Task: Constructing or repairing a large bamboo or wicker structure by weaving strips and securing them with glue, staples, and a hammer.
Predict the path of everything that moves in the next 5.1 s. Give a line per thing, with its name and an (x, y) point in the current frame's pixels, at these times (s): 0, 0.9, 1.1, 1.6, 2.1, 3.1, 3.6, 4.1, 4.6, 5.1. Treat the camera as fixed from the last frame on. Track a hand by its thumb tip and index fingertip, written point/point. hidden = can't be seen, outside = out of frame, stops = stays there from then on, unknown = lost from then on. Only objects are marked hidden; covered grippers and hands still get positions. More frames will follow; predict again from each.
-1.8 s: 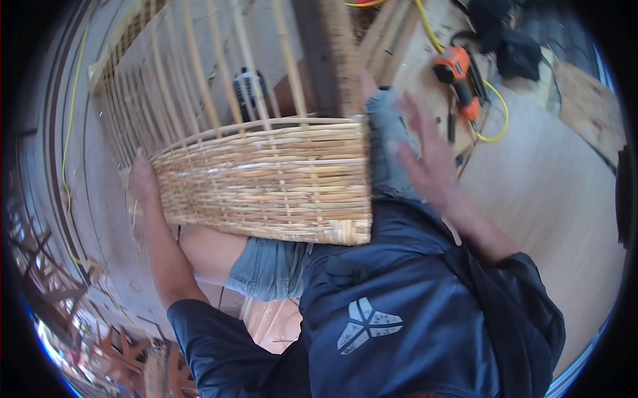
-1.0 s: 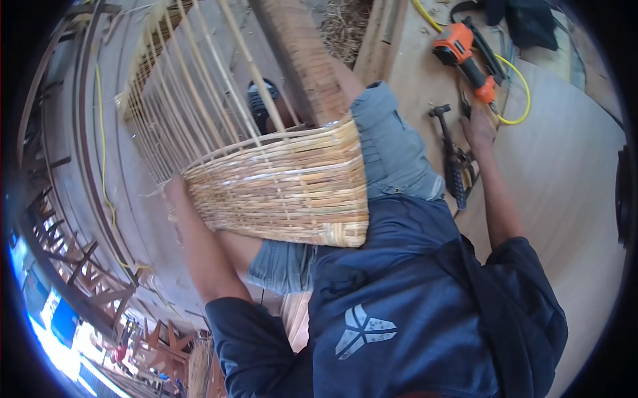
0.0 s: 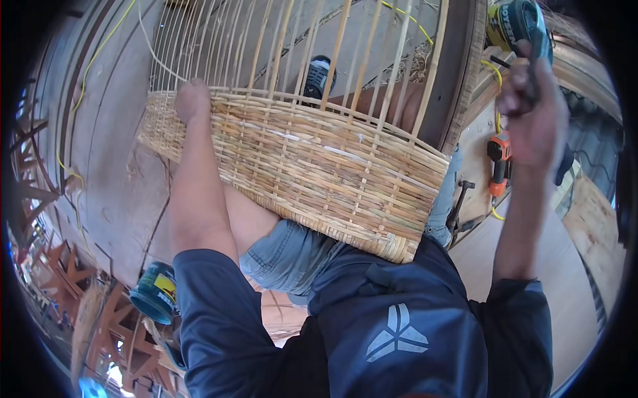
woven wicker panel on wooden frame: (299, 114) (290, 117) (286, 120) (411, 124) (424, 128) (417, 133) (411, 115) (397, 117) (404, 119) (420, 125)
black-handled knife: (533, 65) (375, 67) (553, 141) (449, 190) (442, 184) (444, 177) (449, 177) (445, 173) (449, 180) (451, 183)
long thin rattan strip: (174, 76) (169, 75) (156, 81) hidden hidden hidden hidden hidden hidden hidden
left hand: (193, 80)/(193, 89) (194, 83)/(191, 89) (176, 80)/(171, 94) (424, 156)/(429, 149) (425, 158)/(438, 151) (427, 158)/(437, 152) (411, 144)/(420, 139) (414, 147)/(416, 142) (417, 149)/(426, 146) (416, 151)/(436, 145)
right hand: (528, 65)/(506, 63) (400, 91)/(392, 110) (529, 155)/(527, 139) (432, 200)/(430, 182) (422, 194)/(423, 184) (430, 191)/(433, 185) (429, 188)/(433, 184) (434, 191)/(437, 184) (433, 189)/(426, 182) (434, 189)/(422, 187)

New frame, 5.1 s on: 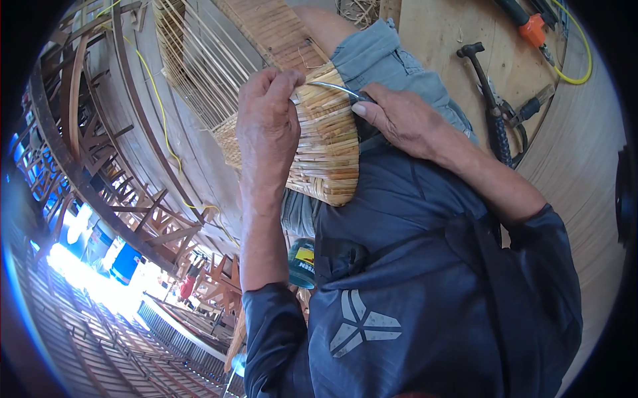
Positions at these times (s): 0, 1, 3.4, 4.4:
woven wicker panel on wooden frame: (239, 99) (242, 97) (244, 87) (240, 103)
black-handled knife: (354, 95) (352, 86) (315, 62) hidden
left hand: (283, 100)/(297, 77) (285, 97)/(302, 76) (268, 108)/(259, 91) (291, 100)/(287, 97)
right hand: (359, 108)/(371, 105) (364, 98)/(374, 93) (337, 66)/(355, 61) (277, 16)/(301, 16)

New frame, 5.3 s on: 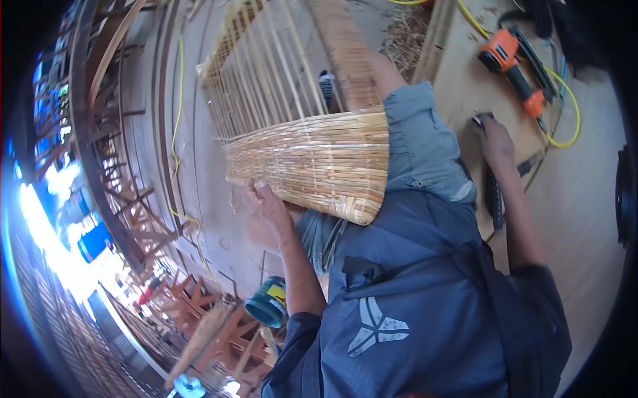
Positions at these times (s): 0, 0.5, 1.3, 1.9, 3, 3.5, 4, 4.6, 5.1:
woven wicker panel on wooden frame: (294, 124) (309, 109) (288, 102) (285, 143) (301, 170) (319, 177) (311, 187) stops
black-handled knife: (481, 121) (486, 151) hidden hidden hidden hidden hidden hidden hidden
long thin rattan strip: hidden (243, 124) (243, 124) (243, 124) (243, 124) (243, 124) (291, 177) (310, 118) (329, 150)
left hand: (263, 184)/(254, 177) (252, 183)/(262, 178) (239, 178)/(246, 169) (244, 240)/(248, 235) (298, 256)/(293, 257) (347, 268)/(351, 263) (268, 195)/(262, 192) (318, 159)/(315, 152) (263, 156)/(255, 159)
right hand: (477, 128)/(482, 124) (396, 158)/(399, 168) (378, 155)/(376, 141) (365, 105)/(357, 93) (378, 91)/(380, 87) (363, 98)/(367, 93) (288, 170)/(289, 165) (275, 132)/(283, 128) (321, 149)/(317, 147)

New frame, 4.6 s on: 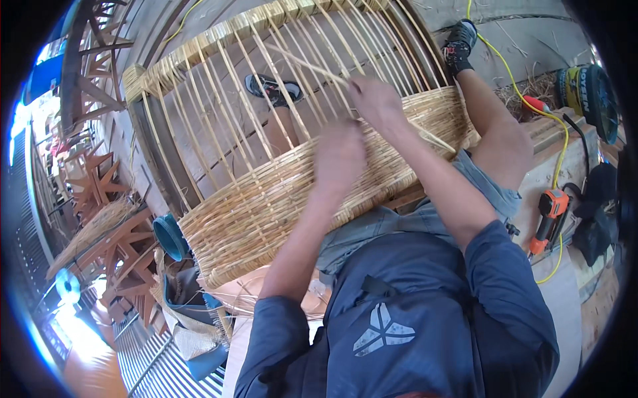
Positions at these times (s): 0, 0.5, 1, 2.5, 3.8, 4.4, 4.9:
woven wicker panel on wooden frame: (299, 149) (299, 149) (299, 149) (299, 149) (299, 149) (290, 148) (281, 154)
long thin rattan strip: (349, 87) (342, 124) (343, 120) (298, 110) (216, 152) (241, 135) (241, 135)
left hand: (359, 143)/(357, 132) (297, 93)/(283, 88) (263, 112)/(252, 107) (191, 151)/(188, 145) (148, 218)/(143, 214) (170, 227)/(189, 214) (169, 212)/(173, 203)
right hand: (348, 84)/(354, 86) (370, 135)/(364, 129) (288, 117)/(295, 119) (217, 142)/(231, 142) (226, 130)/(225, 125) (188, 211)/(190, 207) (313, 32)/(324, 30)

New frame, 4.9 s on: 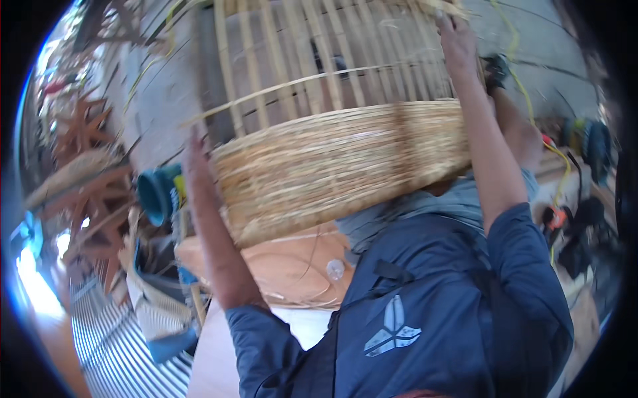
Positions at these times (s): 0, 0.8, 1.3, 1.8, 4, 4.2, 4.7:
woven wicker panel on wooden frame: (334, 114) (348, 116) (375, 106) (368, 108) (337, 142) stops
black-handled knife: hidden hidden hidden (506, 244) (410, 68) (391, 108) (339, 124)
long thin rattan strip: (319, 77) (323, 88) (355, 91) (355, 91) (319, 113) (303, 116) (275, 132)
left hand: (193, 134)/(196, 130) (147, 142)/(147, 141) (198, 158)/(185, 137) (228, 140)/(221, 123) (175, 176)/(199, 191) (173, 176)/(197, 191) (181, 177)/(209, 192)
right hand: (437, 17)/(439, 20) (432, 92)/(436, 94) (547, 123)/(542, 124) (504, 250)/(506, 249) (438, 67)/(429, 72) (424, 83)/(420, 87) (370, 83)/(381, 100)

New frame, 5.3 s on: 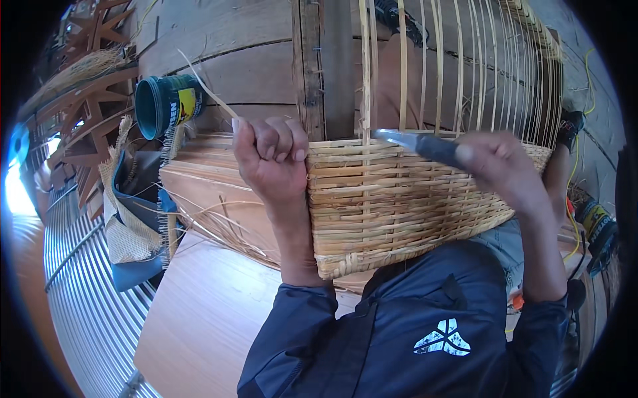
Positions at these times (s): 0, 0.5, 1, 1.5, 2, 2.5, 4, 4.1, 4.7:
black-handled knife: (419, 143) (461, 144) (575, 171) hidden hidden hidden hidden hidden hidden
long thin rattan strip: (359, 140) (376, 135) (372, 102) stops
small clear plastic glue cup: hidden hidden (340, 256) (340, 256) (357, 257) (353, 258) (384, 260) (384, 260) (389, 267)
left hand: (233, 120)/(262, 152) (231, 118)/(259, 151) (282, 170)/(277, 143) (322, 268)/(320, 252) (352, 255)/(352, 239) (350, 259)/(339, 242) (378, 246)/(355, 224) (378, 245)/(357, 224) (376, 246)/(371, 235)
right hand: (465, 146)/(464, 167) (506, 139)/(501, 160) (572, 185)/(565, 178) (504, 300)/(505, 298) (524, 276)/(526, 279) (502, 189)/(513, 170) (409, 256)/(403, 243) (405, 254)/(400, 240) (408, 253)/(405, 244)

